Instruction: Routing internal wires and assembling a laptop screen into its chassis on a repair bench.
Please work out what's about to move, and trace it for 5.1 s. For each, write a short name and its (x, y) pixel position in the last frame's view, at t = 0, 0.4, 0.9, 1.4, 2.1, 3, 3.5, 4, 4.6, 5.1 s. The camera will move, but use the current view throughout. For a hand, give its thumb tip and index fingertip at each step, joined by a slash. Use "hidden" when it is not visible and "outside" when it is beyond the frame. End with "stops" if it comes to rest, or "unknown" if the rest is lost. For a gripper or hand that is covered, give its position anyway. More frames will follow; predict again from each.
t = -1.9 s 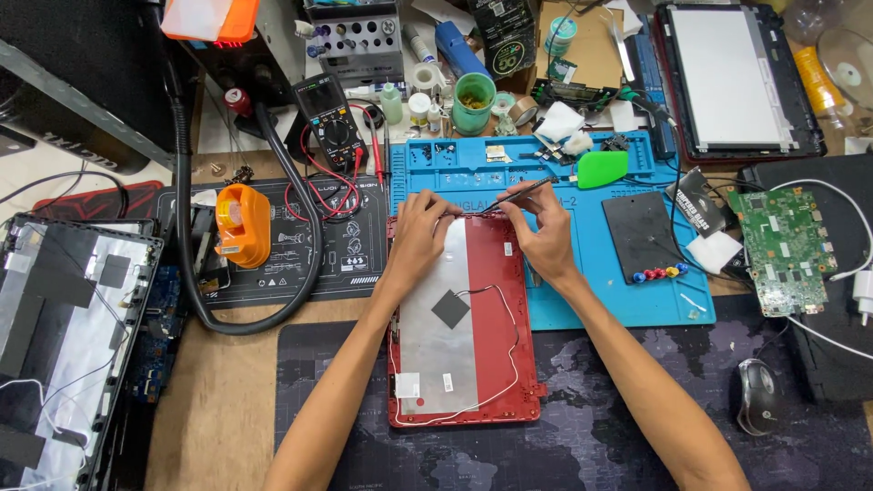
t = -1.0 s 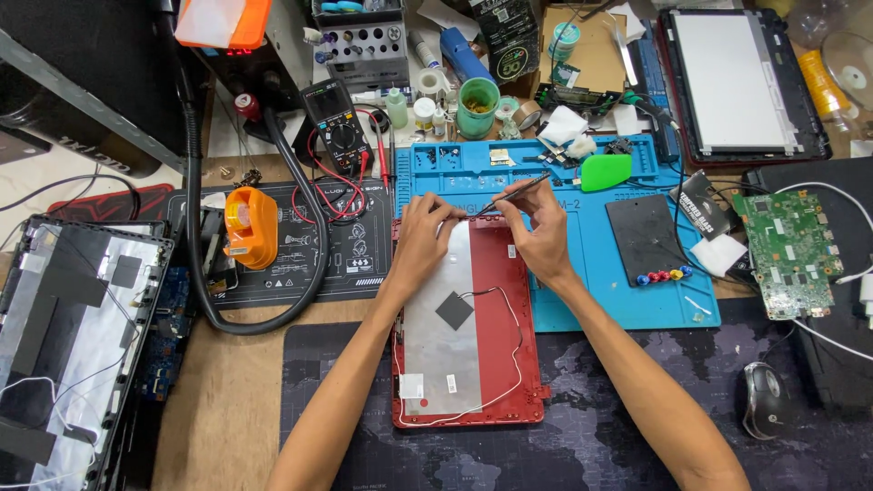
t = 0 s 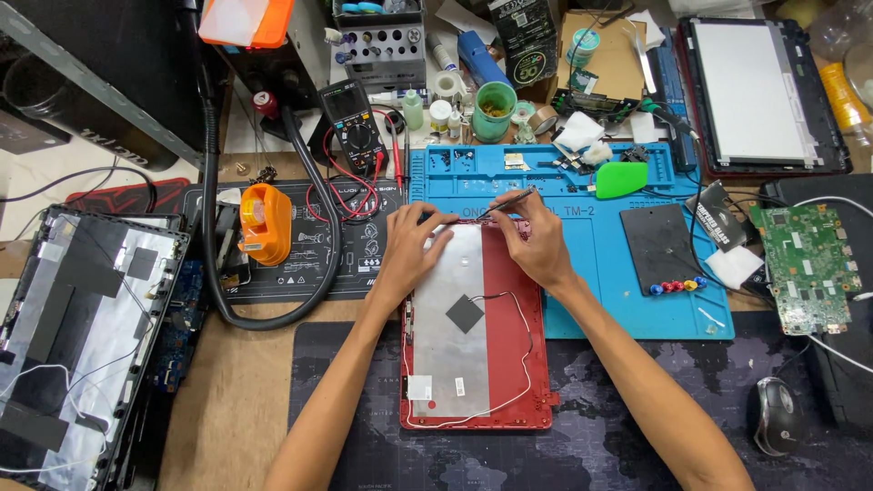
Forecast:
dark metal tweezers: (507, 205) (505, 205) (504, 206) (490, 205) (489, 204) (473, 207) (471, 206) (468, 205) (456, 208) (456, 206)
left hand: (452, 232)/(457, 220) (452, 231)/(458, 219) (452, 232)/(458, 220) (452, 233)/(450, 219) (453, 234)/(444, 226) (441, 241)/(428, 219) (442, 241)/(430, 224) (443, 241)/(424, 222) (441, 239)/(421, 221) (441, 238)/(417, 219)
right hand: (494, 211)/(497, 200) (491, 214)/(494, 203) (490, 216)/(492, 204) (476, 216)/(478, 205) (476, 214)/(476, 204) (463, 217)/(463, 207) (459, 214)/(460, 204) (456, 213)/(458, 203) (446, 217)/(447, 210) (444, 216)/(445, 206)

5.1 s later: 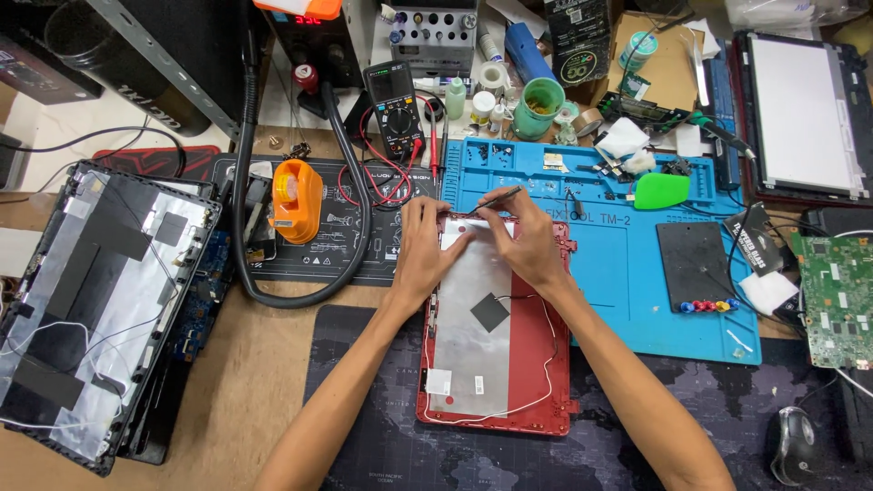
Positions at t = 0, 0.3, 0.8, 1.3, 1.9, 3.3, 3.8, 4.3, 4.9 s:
dark metal tweezers: (496, 202) (490, 201) (484, 201) (482, 197) (469, 199) (489, 197) (571, 259) (577, 284) (588, 299)
left hand: (474, 232)/(450, 210) (465, 234)/(447, 213) (453, 236)/(437, 218) (453, 237)/(437, 219) (453, 237)/(432, 224) (462, 246)/(433, 225) (450, 264)/(430, 245) (459, 270)/(437, 241) (469, 252)/(454, 211)
right hand: (483, 210)/(486, 200) (477, 209)/(480, 198) (475, 207)/(475, 199) (470, 206)/(474, 194) (461, 208)/(460, 198) (473, 211)/(477, 197) (572, 237)/(568, 254) (579, 273)/(572, 285) (583, 273)/(582, 299)

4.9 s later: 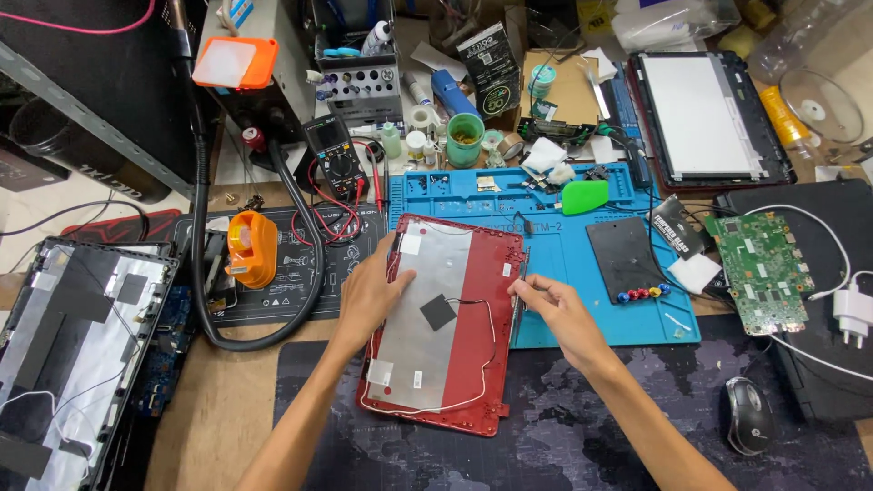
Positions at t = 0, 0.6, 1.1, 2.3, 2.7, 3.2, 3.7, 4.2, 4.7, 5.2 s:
red laptop lid with silver foil lining: (445, 323) (453, 297) (453, 292) (453, 303) stops
dark metal tweezers: (520, 300) (527, 361) (543, 371) (573, 231) (543, 217) stops
left hand: (411, 273)/(395, 237) (467, 239)/(483, 210) (470, 237)/(484, 215) (478, 258)/(475, 231) (472, 271)/(479, 249) stops
right hand: (511, 276)/(516, 301) (529, 352)/(512, 353) (544, 363)/(529, 370) (579, 231)/(564, 224) (527, 226)/(530, 213) stops

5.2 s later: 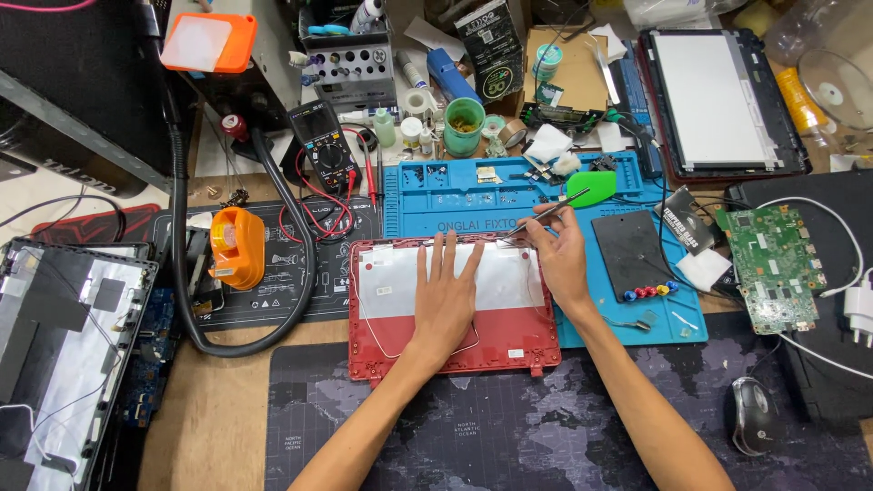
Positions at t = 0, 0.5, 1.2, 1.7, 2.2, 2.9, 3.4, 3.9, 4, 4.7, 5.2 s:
dark metal tweezers: (548, 213) (539, 217) (540, 217) (545, 216) (541, 217) (544, 216) (545, 213) (527, 203) (515, 207) (489, 211) (481, 218)
left hand: (471, 276)/(482, 244) (471, 277)/(482, 244) (471, 277)/(482, 244) (471, 277)/(482, 245) (469, 278)/(480, 247) (464, 274)/(476, 245) (464, 279)/(474, 250) (459, 284)/(470, 258) (455, 285)/(467, 257) (438, 283)/(444, 256) (439, 282)/(443, 258)
right hand: (530, 222)/(536, 210) (522, 227)/(526, 214) (525, 227)/(528, 216) (528, 225)/(532, 214) (525, 227)/(529, 216) (524, 226)/(527, 215) (524, 223)/(530, 211) (507, 218)/(512, 202) (499, 217)/(504, 201) (472, 226)/(471, 214) (468, 232)/(467, 222)

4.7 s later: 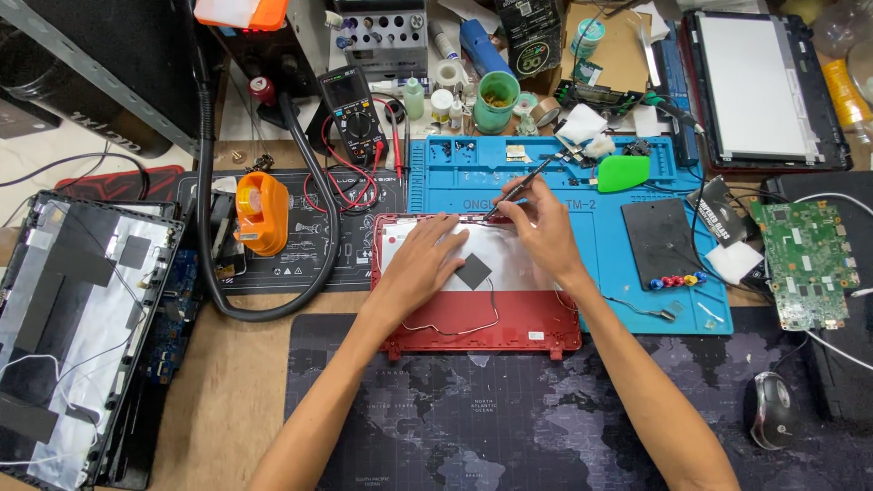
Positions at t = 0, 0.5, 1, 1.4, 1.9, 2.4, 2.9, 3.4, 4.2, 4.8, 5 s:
dark metal tweezers: (520, 188) (512, 195) (514, 193) (508, 195) (514, 190) (502, 195) (525, 182) (538, 182) (592, 224) (596, 225) (585, 234)
left hand: (461, 260)/(468, 233) (463, 259)/(467, 235) (462, 259)/(467, 236) (461, 258)/(469, 234) (462, 260)/(469, 236) (461, 257)/(467, 235) (460, 258)/(467, 235) (460, 258)/(467, 235) (520, 265)/(532, 246) (516, 253)/(531, 225) (517, 243)/(527, 212)
right hand: (501, 203)/(501, 191) (497, 209)/(497, 198) (499, 205)/(499, 196) (495, 209)/(495, 198) (494, 203)/(495, 192) (488, 206)/(489, 193) (506, 195)/(509, 181) (518, 192)/(524, 180) (588, 234)/(573, 226) (569, 232)/(564, 224) (558, 245)/(553, 245)

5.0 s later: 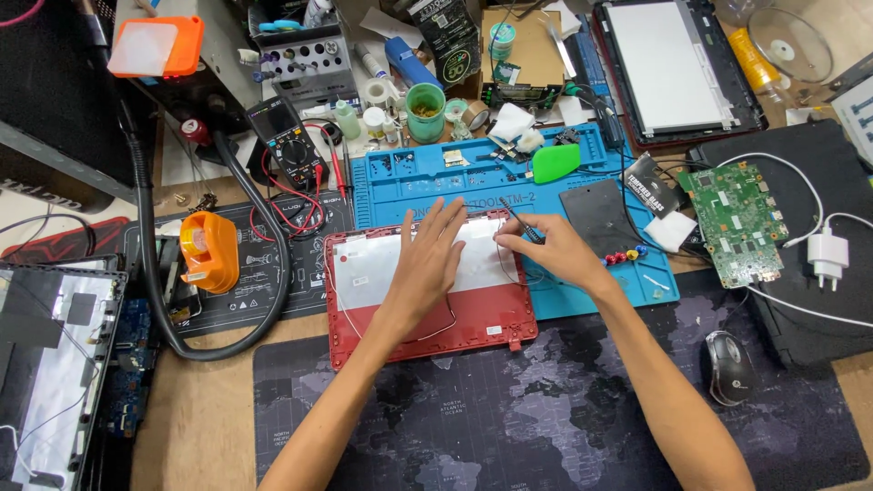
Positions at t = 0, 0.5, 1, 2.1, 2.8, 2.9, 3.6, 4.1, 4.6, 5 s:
red laptop lid with silver foil lining: (430, 286) (430, 286) (430, 286) (430, 286) (430, 286) (430, 286) (430, 286) (430, 286) (427, 288) (416, 304)
dark metal tweezers: (522, 225) (517, 193) (509, 191) (516, 239) (471, 265) (470, 258) (453, 292) (471, 221) (437, 220) (439, 227)
thin black display cable: (539, 277) (511, 255) (500, 258) (475, 249) (435, 272) (431, 273) (394, 271) stops
left hand: (462, 242)/(468, 211) (471, 271)/(496, 248) (496, 282)/(501, 257) (456, 220)/(470, 224) (413, 227)/(430, 229) (405, 229)/(427, 233) (366, 269)/(371, 270) (410, 317)/(413, 306) (409, 366)/(437, 366) (394, 357)/(393, 358)
right hand: (498, 238)/(496, 240) (487, 213)/(487, 211) (484, 210)/(485, 209) (497, 259)/(494, 260) (454, 284)/(451, 279) (443, 281)/(444, 271) (439, 316)/(448, 316) (455, 227)/(455, 236) (426, 230)/(429, 216) (423, 243)/(440, 240)

